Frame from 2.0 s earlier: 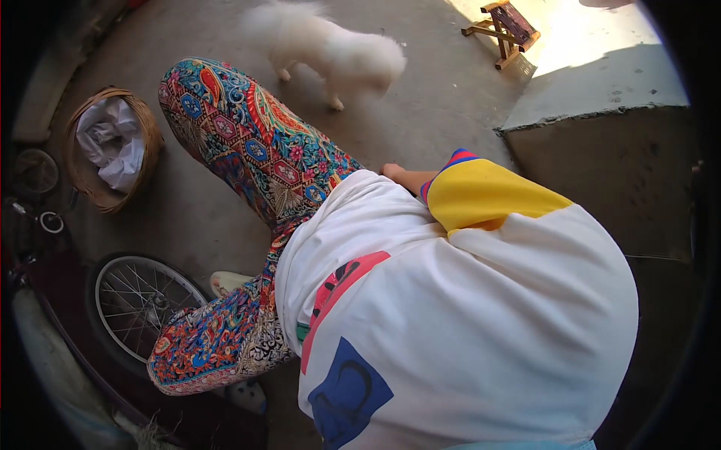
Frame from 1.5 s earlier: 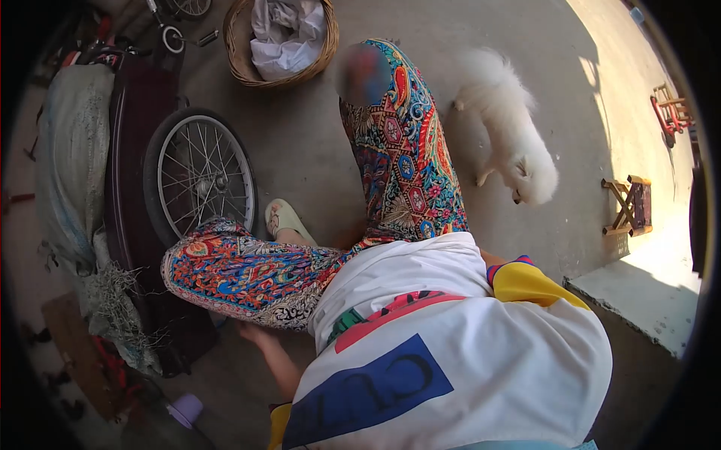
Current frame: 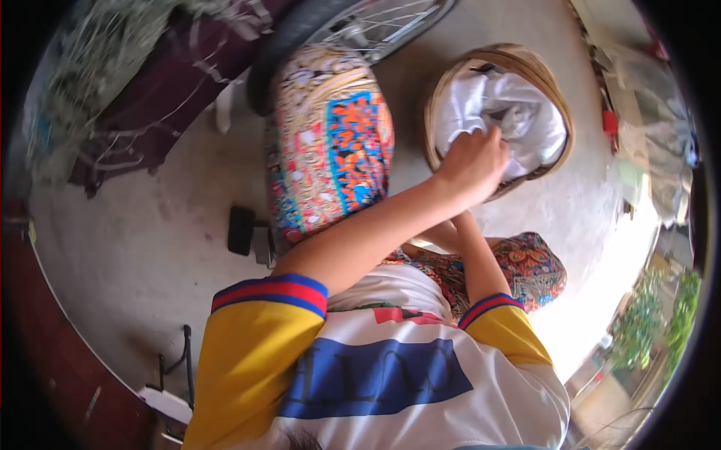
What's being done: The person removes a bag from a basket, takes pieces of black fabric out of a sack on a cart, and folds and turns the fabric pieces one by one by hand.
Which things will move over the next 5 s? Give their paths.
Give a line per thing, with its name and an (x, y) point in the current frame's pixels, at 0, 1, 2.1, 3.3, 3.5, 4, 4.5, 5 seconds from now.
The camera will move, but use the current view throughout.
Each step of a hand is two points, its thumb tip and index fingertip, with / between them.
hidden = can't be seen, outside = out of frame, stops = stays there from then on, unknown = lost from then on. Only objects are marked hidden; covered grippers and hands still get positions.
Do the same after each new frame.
white plastic bag: (504, 119) (529, 129) (623, 215) hidden hidden hidden (569, 267) (569, 267)
wicker basket with handle: (498, 121) (499, 159) (559, 197) stops
gray woven sack with blue stripe: (90, 67) (90, 67) (90, 67) hidden hidden hidden hidden outside
left hand: (494, 163)/(489, 152) (460, 128)/(440, 111) (561, 177)/(581, 165) unknown
right hand: (423, 180)/(437, 162) (577, 203)/(573, 179) (653, 308)/(657, 307) unknown

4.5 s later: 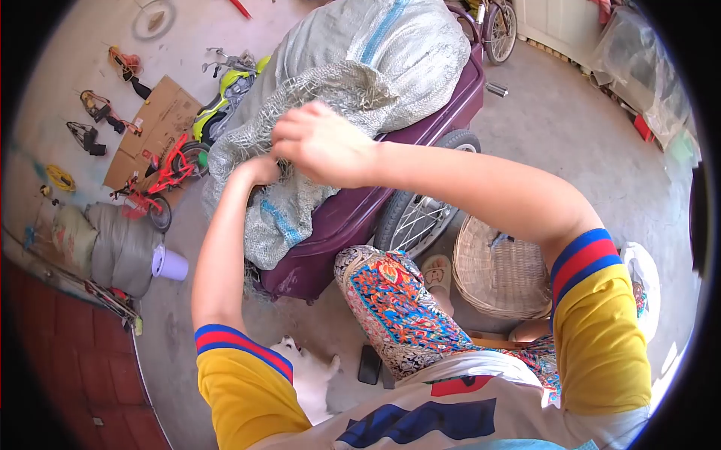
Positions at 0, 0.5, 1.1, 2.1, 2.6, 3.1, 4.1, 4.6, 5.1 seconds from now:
gray woven sack with blue stripe: (327, 107) (321, 133) hidden (385, 132) (366, 241) (400, 245) (419, 245) (355, 229) (302, 239)
bundle of black fabric pieces: hidden hidden hidden (359, 262) (477, 312) (502, 351) (524, 406) (543, 367) (487, 341)
black fabric piece: hidden hidden hidden hidden hidden hidden hidden (526, 334) (528, 289)
left hand: (273, 166)/(273, 162) (275, 164)/(264, 149) unknown
right hand: (301, 160)/(286, 153) (348, 200)/(354, 188) (487, 275)/(461, 259) (468, 357)/(465, 235) (527, 368)/(548, 258) (537, 351)/(535, 306) (552, 420)/(537, 393) (563, 362)/(551, 340) (496, 322)/(493, 304)

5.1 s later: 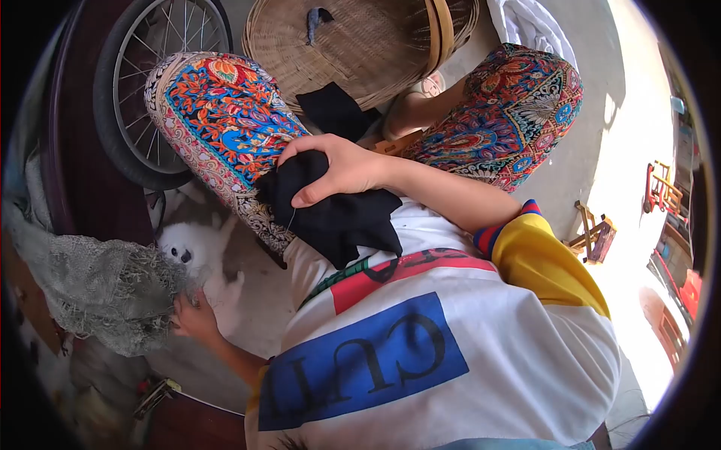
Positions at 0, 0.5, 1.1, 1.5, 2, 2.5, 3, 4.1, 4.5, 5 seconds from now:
gray woven sack with blue stripe: (96, 281) (90, 246) stops
bundle of black fabric pieces: (329, 211) (336, 229) (327, 234) (334, 216) stops
black fabric piece: (331, 109) (331, 109) (337, 116) (351, 51) (330, 14) (333, 22) (351, 28) (306, 24) (305, 14) (338, 20)
left hand: (190, 299)/(180, 295) (345, 220)/(310, 153) (318, 244)/(315, 207) (337, 40)/(336, 36) (308, 20)/(329, 13) (318, 18)/(328, 19) (290, 6)/outside (279, 11)/(296, 10) (240, 13)/outside (276, 15)/(289, 12)
right hand: (298, 207)/(283, 174) (300, 226)/(285, 118) (349, 116)/(360, 114) (351, 53)/(355, 44) (334, 25)/(335, 7) (352, 18)/(352, 5) outside (324, 45)/(344, 19) (336, 62)/(348, 36) (343, 31)/(347, 14)

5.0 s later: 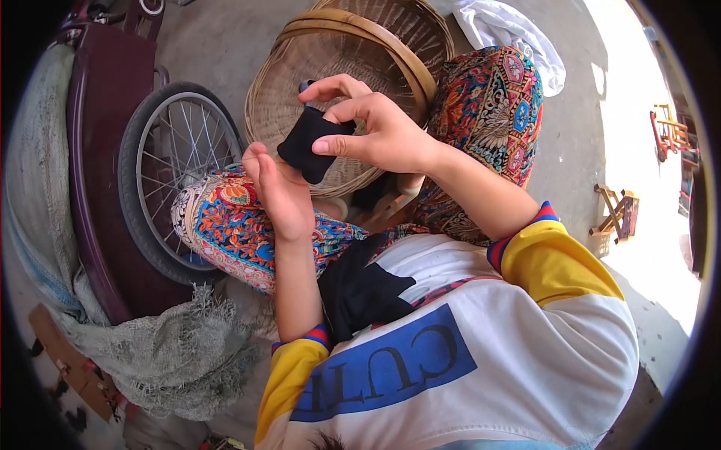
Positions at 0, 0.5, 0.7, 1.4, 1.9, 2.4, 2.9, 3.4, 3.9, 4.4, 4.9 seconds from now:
black fabric piece: (312, 144) (300, 142) (325, 135) (314, 143) (300, 140) (286, 146) (295, 151) (285, 148) (296, 148) (308, 147) (309, 143)
left hand: (259, 156)/(269, 142) (278, 150)/(267, 144) (312, 154)/(282, 136) (297, 151)/(268, 116) (261, 144)/(253, 115) (229, 157)/(250, 117) (293, 159)/(249, 119) (230, 163)/(243, 115) (266, 149)/(271, 119) (299, 151)/(275, 119) (286, 151)/(266, 120)
right hand: (317, 166)/(317, 138) (314, 174)/(324, 133) (315, 153)/(326, 124) (318, 148)/(319, 131) (316, 162)/(319, 138) (316, 158)/(325, 145) (316, 185)/(321, 144) (319, 175)/(329, 156) (315, 165)/(323, 139) (322, 136)/(314, 139) (324, 149)/(315, 115)

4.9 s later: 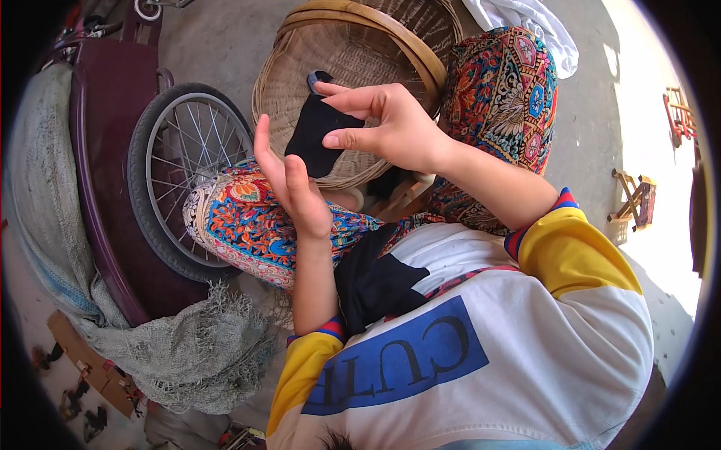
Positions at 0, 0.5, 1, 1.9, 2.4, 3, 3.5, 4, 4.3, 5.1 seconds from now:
black fabric piece: (320, 135) (309, 144) (299, 148) (296, 141) (331, 140) (336, 91) stops
black fabric piece: (386, 183) (386, 183) (386, 183) (386, 183) (386, 183) (386, 183) (368, 194) (373, 193) (372, 191) (265, 131)
left hand: (289, 149)/(268, 117) (263, 144)/(274, 113) (254, 153)/(259, 119) (234, 157)/(247, 121) (321, 153)/(303, 145) (237, 170)/(232, 160) (247, 168)/(232, 168) (260, 159)/(245, 157) (270, 153)/(257, 151) (265, 148)/(286, 130)
right hand: (329, 144)/(319, 109) (329, 171)/(327, 145) (326, 179)/(329, 146) (327, 167)/(336, 151) (325, 122)/(326, 128) (351, 109)/(358, 100) (385, 200)/(385, 190) (385, 181)/(380, 162) (394, 186)/(385, 175) (315, 191)/(320, 180)

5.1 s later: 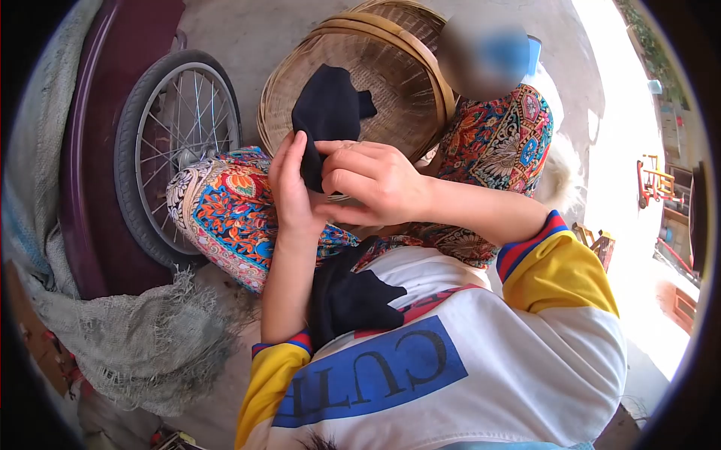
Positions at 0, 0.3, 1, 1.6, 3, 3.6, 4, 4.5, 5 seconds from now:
black fabric piece: (326, 118) (321, 121) (346, 145) (338, 137) (336, 138) (320, 129) (351, 131) (321, 132) (301, 137)
left hand: (285, 138)/(309, 126) (279, 139)/(306, 116) (339, 152)/(325, 143) (291, 143)/(290, 121) (291, 142)/(321, 113) (270, 136)/(307, 111) (344, 183)/(354, 149) (302, 147)/(311, 132) (252, 144)/(292, 115)
right hand: (329, 193)/(339, 183) (341, 132)/(343, 108) (348, 147)/(347, 130) (366, 88)/(359, 88) (362, 143)/(360, 102) (342, 161)/(342, 112) (360, 124)/(336, 128) (343, 169)/(340, 134) (339, 188)/(341, 140)

